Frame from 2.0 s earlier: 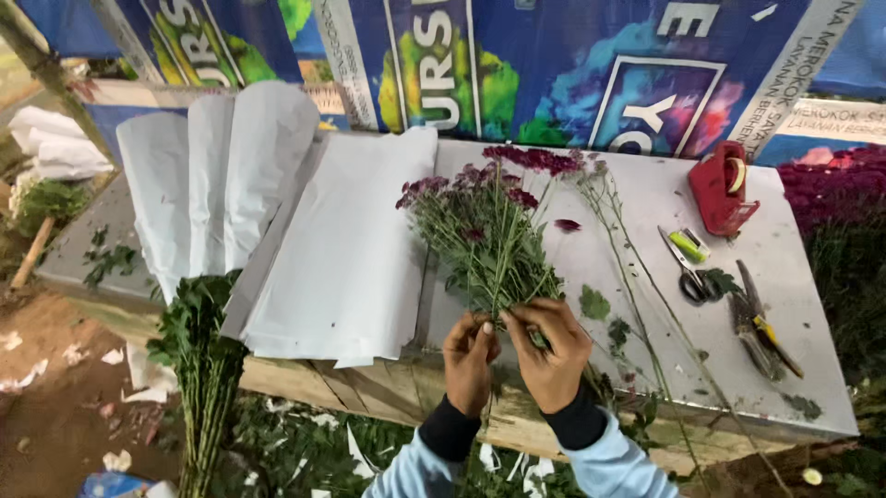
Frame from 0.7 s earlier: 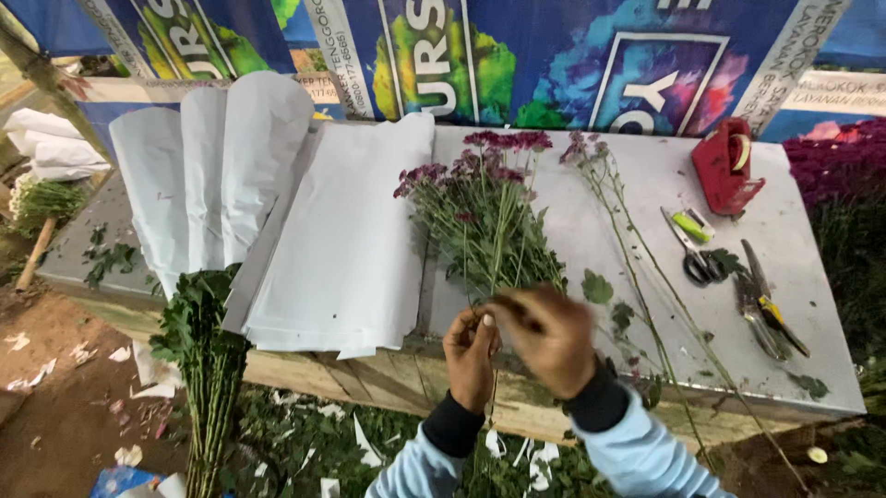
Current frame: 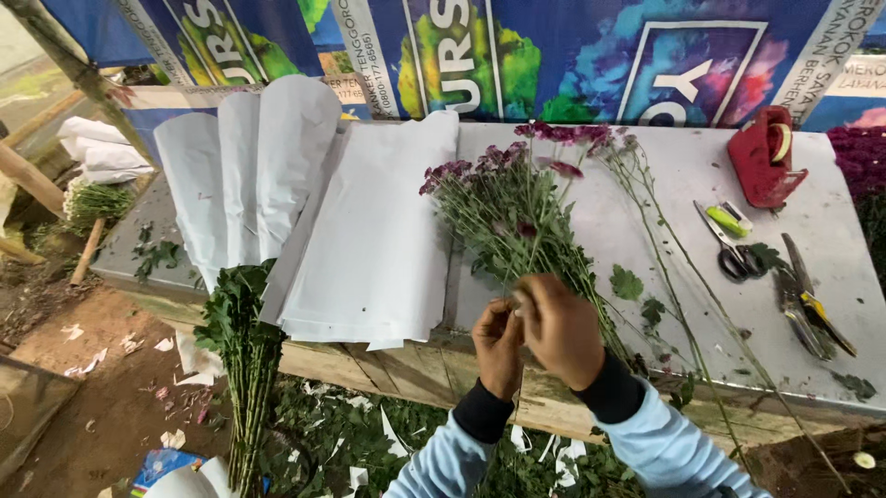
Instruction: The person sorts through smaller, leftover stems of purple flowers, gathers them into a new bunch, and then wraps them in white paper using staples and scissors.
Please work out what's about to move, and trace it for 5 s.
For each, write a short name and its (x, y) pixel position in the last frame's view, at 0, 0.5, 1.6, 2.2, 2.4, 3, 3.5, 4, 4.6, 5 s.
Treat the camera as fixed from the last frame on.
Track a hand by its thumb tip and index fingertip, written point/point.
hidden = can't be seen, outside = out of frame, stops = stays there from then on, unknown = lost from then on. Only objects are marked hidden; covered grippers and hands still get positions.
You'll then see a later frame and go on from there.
purple chrysanthemum stem: (523, 302) (443, 236) (637, 266) (695, 263) (701, 270) (679, 236) hidden hidden hidden hidden
purple chrysanthemum stem: hidden hidden hidden hidden hidden (595, 246) (672, 208) (601, 227) (557, 205) (553, 211)
left hand: (517, 310)/(527, 319) (435, 219)/(437, 219) (518, 157)/(547, 145) (567, 248)/(532, 229) (558, 245)/(526, 225) (534, 209)/(535, 211) (491, 153)/(479, 177) (509, 107)/(513, 96) (467, 90)/(488, 96) (438, 85)/(452, 99)
right hand: (521, 298)/(523, 292) (508, 376)/(500, 351) (649, 311)/(639, 281) (695, 316)/(708, 299) (695, 316)/(709, 302) (601, 261)/(596, 263) (677, 224)/(691, 246) (614, 274)/(629, 279) (582, 226)/(573, 208) (590, 232)/(605, 259)

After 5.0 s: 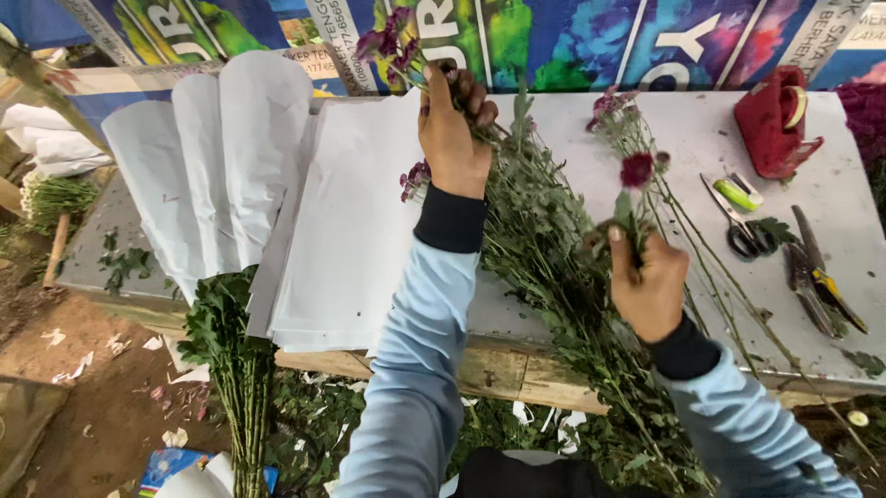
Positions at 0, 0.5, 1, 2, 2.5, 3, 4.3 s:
purple chrysanthemum stem: (574, 221) (480, 231) (484, 187) (429, 189) (415, 139) (476, 152) (477, 279)
left hand: (433, 78)/(452, 94) (293, 21)/(318, 38) (428, 118)/(424, 104) (323, 35)/(345, 39) (383, 94)/(434, 89) (455, 83)/(493, 81) (475, 282)/(484, 292)
right hand: (614, 241)/(631, 270) (608, 399)/(578, 327) (489, 193)/(481, 176) (548, 387)/(541, 393) (572, 262)/(581, 238) unknown

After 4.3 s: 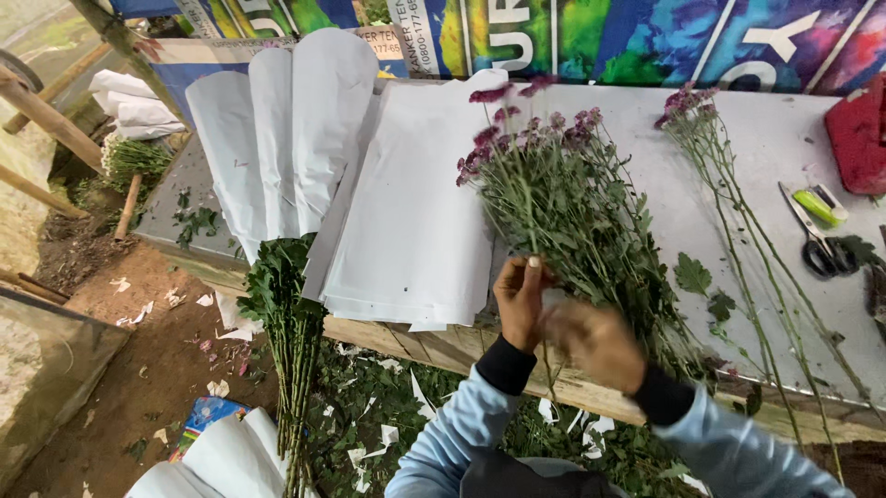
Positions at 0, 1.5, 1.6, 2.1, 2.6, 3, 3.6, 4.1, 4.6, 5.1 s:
purple chrysanthemum stem: (534, 260) (580, 265) (589, 263) (594, 271) (588, 274) (585, 270) (598, 235) (817, 188) (820, 225) (814, 239)
left hand: (531, 263)/(539, 274) (577, 284)/(582, 265) (580, 287)/(585, 268) (579, 284)/(572, 266) (572, 286)/(570, 275) (570, 288)/(566, 287) (585, 233)/(589, 216) (581, 188)/(600, 180) (604, 239)/(594, 220) (642, 186)/(641, 205)
right hand: (561, 325)/(552, 334) (621, 239)/(625, 239) (624, 228)/(628, 208) (617, 238)/(638, 190) (605, 242)/(604, 233) (596, 256)/(591, 246) (585, 293)/(599, 249) (784, 227)/(789, 198) (771, 257)/(798, 238) (673, 243)/(674, 235)

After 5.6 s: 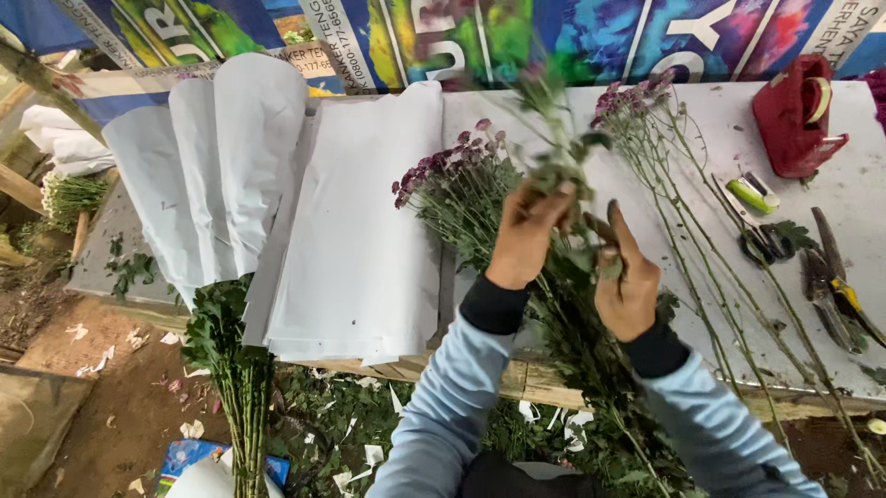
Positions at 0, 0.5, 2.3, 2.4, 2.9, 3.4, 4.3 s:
purple chrysanthemum stem: (584, 228) (503, 253) (364, 240) (344, 258) (399, 240) (411, 288) (470, 316)
left hand: (567, 197)/(573, 201) (472, 228)/(428, 198) (269, 170)/(297, 182) (282, 169)/(315, 164) (349, 210)/(356, 173) (397, 274)/(420, 285) (473, 323)/(477, 308)
right hand: (610, 257)/(614, 221) (535, 260)/(536, 242) (509, 438)/(522, 448) (518, 471)/(522, 450) (472, 365)/(475, 359) (508, 382)/(505, 354) (475, 329)/(482, 337)

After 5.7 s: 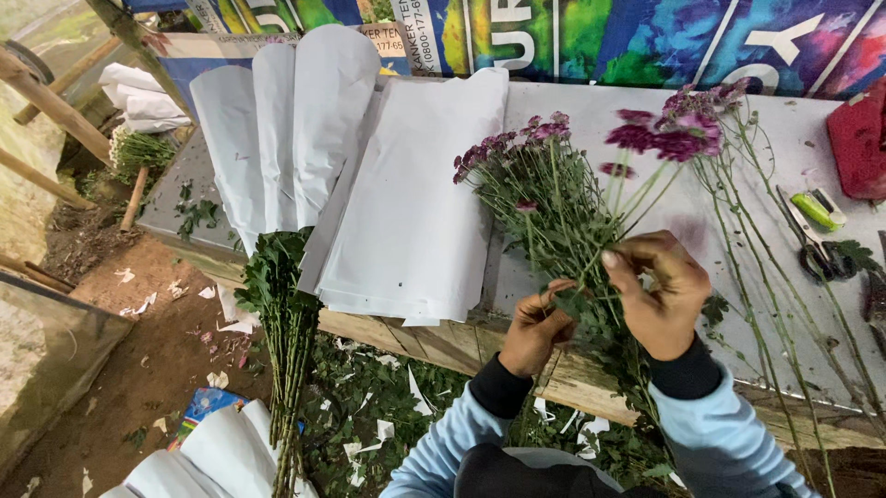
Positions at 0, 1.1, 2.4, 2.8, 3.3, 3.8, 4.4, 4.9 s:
purple chrysanthemum stem: (584, 277) (575, 275) (486, 290) (518, 259) (563, 215) (798, 166) (788, 235) (815, 219)
left hand: (577, 314)/(586, 300) (559, 298)/(563, 285) (460, 218)/(467, 235) (493, 193)/(498, 158) (526, 164)/(538, 209) (620, 93)/(597, 46) (616, 239)/(593, 236) (648, 157)/(645, 157)
right hand: (623, 254)/(624, 258) (576, 289)/(584, 280) (517, 296)/(516, 315) (509, 277)/(505, 272) (547, 273)/(573, 243) (798, 164)/(800, 139) (749, 259)/(756, 246) (665, 267)/(670, 256)

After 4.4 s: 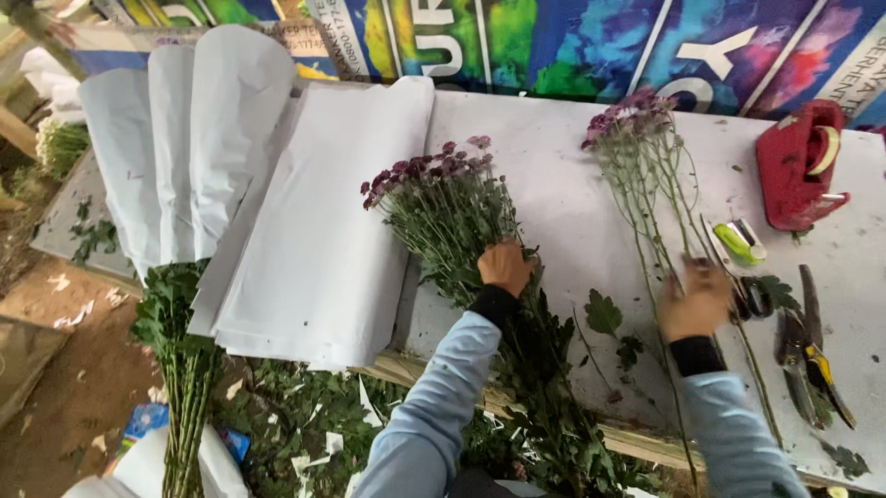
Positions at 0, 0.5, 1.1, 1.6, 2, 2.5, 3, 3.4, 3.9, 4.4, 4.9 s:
purple chrysanthemum stem: hidden (573, 287) (579, 278) (622, 311) (667, 328) (635, 375) (426, 475) outside outside (440, 472) (440, 483)
left hand: (535, 265)/(513, 261) (535, 202)/(536, 198) (561, 244)/(561, 225) (548, 249)/(553, 245) (535, 237)/(569, 228) (561, 330)/(577, 283) (304, 419)/(292, 378) outside outside (356, 449)/(388, 428) (411, 446)/(404, 449)
right hand: (666, 288)/(674, 275) (569, 309)/(576, 295) (583, 300)/(584, 291) (628, 301)/(630, 296) (662, 344)/(665, 337) (653, 418)/(664, 403) outside outside (464, 471)/(469, 445) (463, 484)/(476, 494) outside

